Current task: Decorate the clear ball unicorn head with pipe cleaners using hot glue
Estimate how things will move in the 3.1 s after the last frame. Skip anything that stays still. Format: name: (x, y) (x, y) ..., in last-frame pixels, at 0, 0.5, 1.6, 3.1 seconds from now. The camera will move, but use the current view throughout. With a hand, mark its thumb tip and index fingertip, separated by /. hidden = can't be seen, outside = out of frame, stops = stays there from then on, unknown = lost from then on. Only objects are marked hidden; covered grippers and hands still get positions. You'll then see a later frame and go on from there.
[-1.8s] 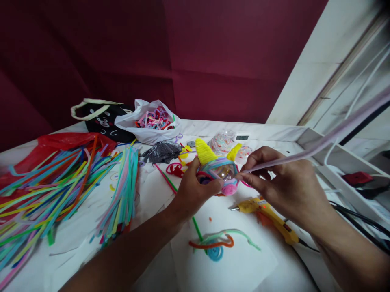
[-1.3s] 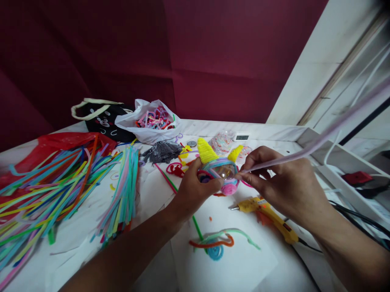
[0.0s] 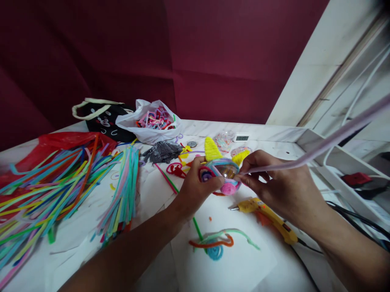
long lilac pipe cleaner: (317, 152) (315, 154) (307, 190) (308, 186)
left hand: (224, 177)/(214, 164) (230, 179)/(211, 159) (227, 182)/(210, 158) (224, 184)/(206, 157)
right hand: (241, 175)/(245, 174) (240, 172)/(241, 172) (237, 181)/(237, 182) (246, 189)/(246, 172)

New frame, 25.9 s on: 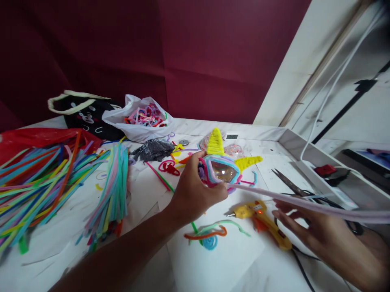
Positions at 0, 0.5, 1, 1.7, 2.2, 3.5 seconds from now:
long lilac pipe cleaner: (311, 207) (321, 216) (322, 133) (336, 128) (333, 172) (332, 179)
right hand: (278, 218)/(273, 203) (270, 203)/(260, 198) (250, 178)/(250, 175) (240, 179)/(243, 172) (237, 181)/(240, 181) (237, 176)/(244, 179)

